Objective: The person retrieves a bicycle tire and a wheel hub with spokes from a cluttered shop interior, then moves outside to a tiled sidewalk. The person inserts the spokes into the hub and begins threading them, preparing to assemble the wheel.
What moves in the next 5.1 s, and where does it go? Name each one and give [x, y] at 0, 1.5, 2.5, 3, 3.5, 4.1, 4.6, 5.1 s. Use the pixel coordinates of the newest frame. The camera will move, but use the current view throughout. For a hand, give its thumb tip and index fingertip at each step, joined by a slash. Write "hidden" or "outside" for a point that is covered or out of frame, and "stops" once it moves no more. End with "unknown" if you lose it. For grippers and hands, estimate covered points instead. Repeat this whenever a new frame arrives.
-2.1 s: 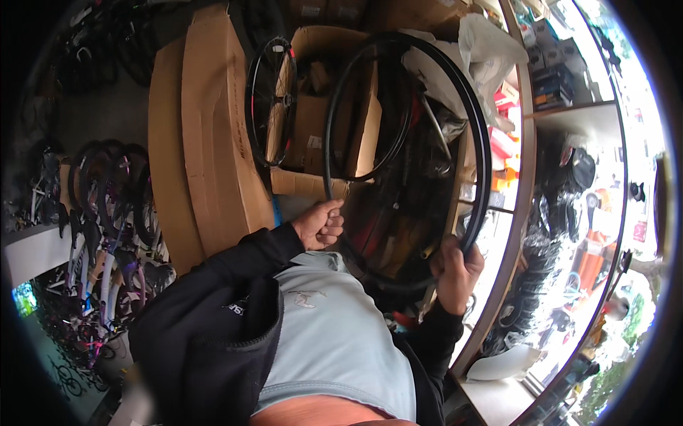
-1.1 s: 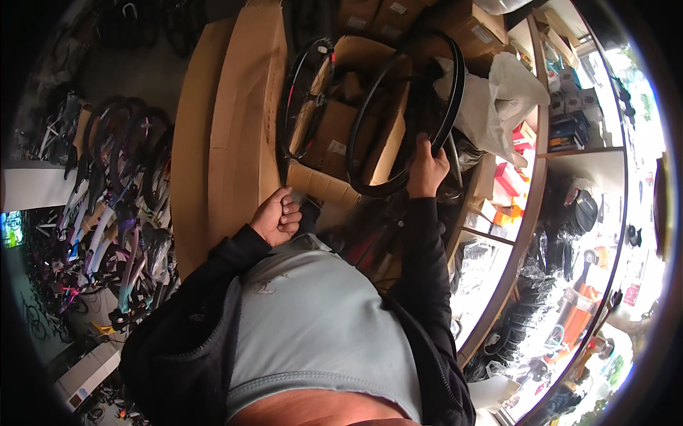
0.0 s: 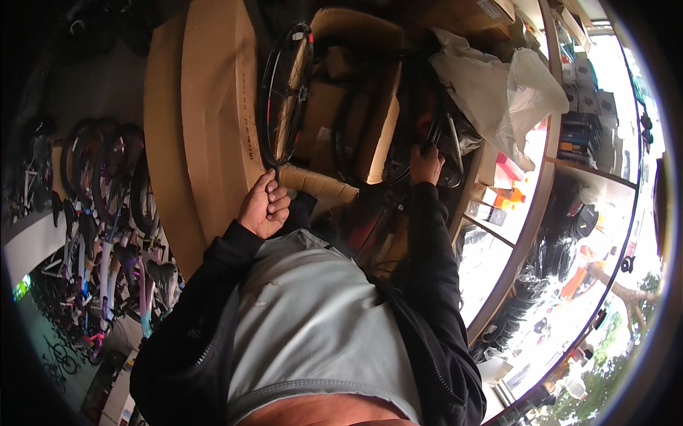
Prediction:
black bicycle rim: [388, 122] [393, 154] stops
left hand: [272, 170]/[267, 190] [384, 273]/[383, 287] [379, 376]/[373, 380] [440, 369]/[426, 376] [604, 303]/[587, 310] [611, 294]/[612, 273] [608, 289]/[613, 273] [623, 284]/[628, 277]
right hand: [414, 149]/[432, 142] [342, 309]/[339, 307] [281, 340]/[279, 335] [285, 341]/[283, 337] [304, 339]/[302, 335] [315, 334]/[312, 332] [310, 333]/[304, 329] [302, 330]/[298, 326]

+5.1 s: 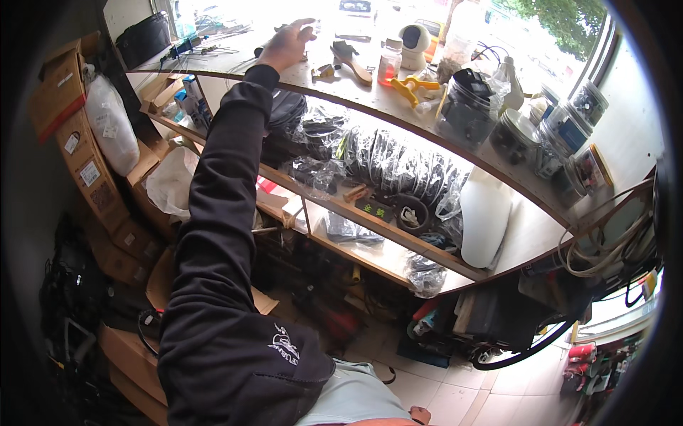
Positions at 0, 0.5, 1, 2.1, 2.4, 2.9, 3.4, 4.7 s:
black bicycle rim: [226, 297] [226, 297] [226, 297] [226, 297] [226, 297] [226, 297] [226, 297] [210, 294]
left hand: [310, 30]/[310, 21] [219, 50]/[242, 40] [299, 301]/[302, 298] [353, 392]/[351, 389] [363, 393]/[361, 391] outside outside [245, 313]/[237, 311]
right hand: [411, 407]/[407, 409] [422, 393]/[419, 396] [436, 387]/[433, 391] [463, 391]/[464, 393] [476, 388]/[477, 388] [485, 378]/[487, 376] [474, 374]/[475, 372] [365, 313]/[365, 311]

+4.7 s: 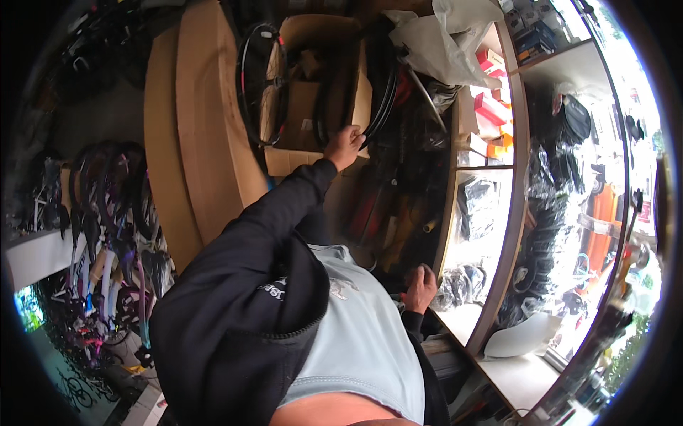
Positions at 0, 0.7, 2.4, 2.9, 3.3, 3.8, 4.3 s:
black bicycle rim: [357, 91] [328, 70] stops
left hand: [362, 139]/[357, 129] [313, 98]/[308, 103] [333, 93]/[328, 94] [334, 91]/[328, 90] [327, 93]/[323, 93] stops
right hand: [421, 267]/[419, 264] [395, 170]/[396, 171] [342, 93]/[345, 93] unknown

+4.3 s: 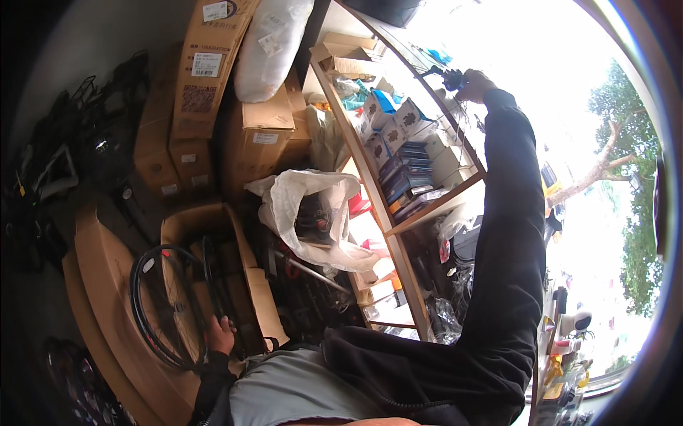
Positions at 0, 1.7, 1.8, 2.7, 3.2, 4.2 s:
black bicycle rim: [211, 288] [206, 292] [201, 293] [206, 287] [216, 296] [228, 293]
left hand: [224, 317]/[224, 319] [218, 318]/[217, 317] [217, 319]/[216, 315] [219, 313]/[221, 315] [223, 315]/[225, 316] [237, 307]/[236, 309]

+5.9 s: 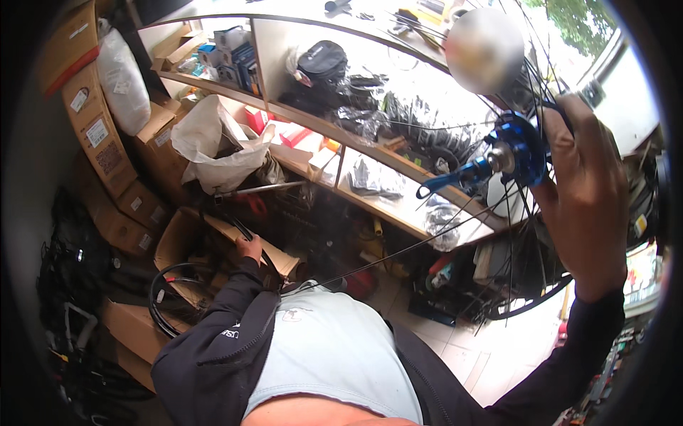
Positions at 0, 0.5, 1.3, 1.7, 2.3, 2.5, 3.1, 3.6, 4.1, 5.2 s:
blue wheel hub with spokes: [516, 150] [572, 301] [544, 400] [537, 396] [533, 398] [534, 395] [555, 393] [575, 376] [588, 359] [603, 306]
left hand: [255, 236]/[246, 236] [282, 219]/[275, 212] [325, 235]/[325, 230] [368, 252]/[366, 249] [428, 292]/[422, 290] [448, 304]/[443, 302] [502, 320]/[498, 318] [507, 331]/[502, 330] [556, 304]/[552, 304] [554, 322]/[549, 323]
right hand: [552, 164]/[549, 109] [575, 312]/[599, 287] [536, 409]/[553, 404] [530, 404]/[544, 400] [532, 406]/[536, 404] [530, 403]/[537, 401] [551, 398]/[559, 395] [572, 381]/[580, 376] [586, 363]/[591, 359] [603, 310]/[606, 305]

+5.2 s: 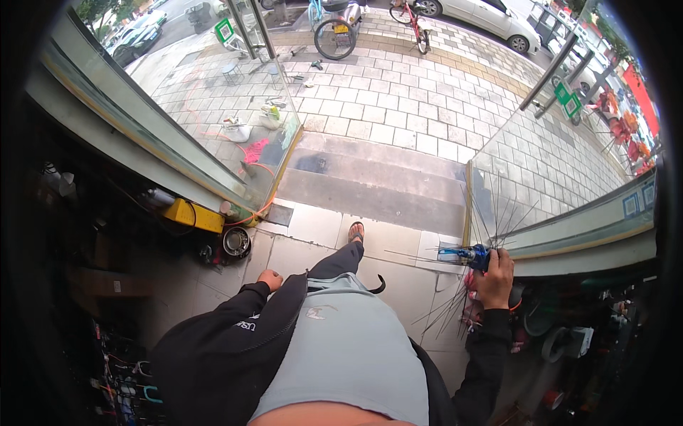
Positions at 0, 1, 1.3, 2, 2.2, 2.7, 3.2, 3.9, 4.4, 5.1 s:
blue wheel hub with spokes: [477, 257] [465, 127] [448, 93] [430, 65] [428, 64] [419, 58] [407, 52] [405, 47] [388, 39] [365, 40]
left hand: [282, 277]/[280, 279] [290, 209]/[288, 215] [302, 206]/[302, 212] [303, 167]/[300, 172] [302, 162]/[299, 168] [284, 160]/[282, 167] [293, 155]/[291, 163] [308, 128]/[305, 134] [309, 127]/[308, 132] [311, 106]/[311, 111]
right hand: [482, 268]/[494, 252] [472, 136]/[474, 119] [455, 100]/[454, 85] [438, 71]/[435, 58] [435, 69]/[433, 56] [426, 63]/[425, 50] [414, 56]/[412, 45] [411, 50]/[408, 40] [393, 42]/[390, 34] [370, 41]/[367, 36]

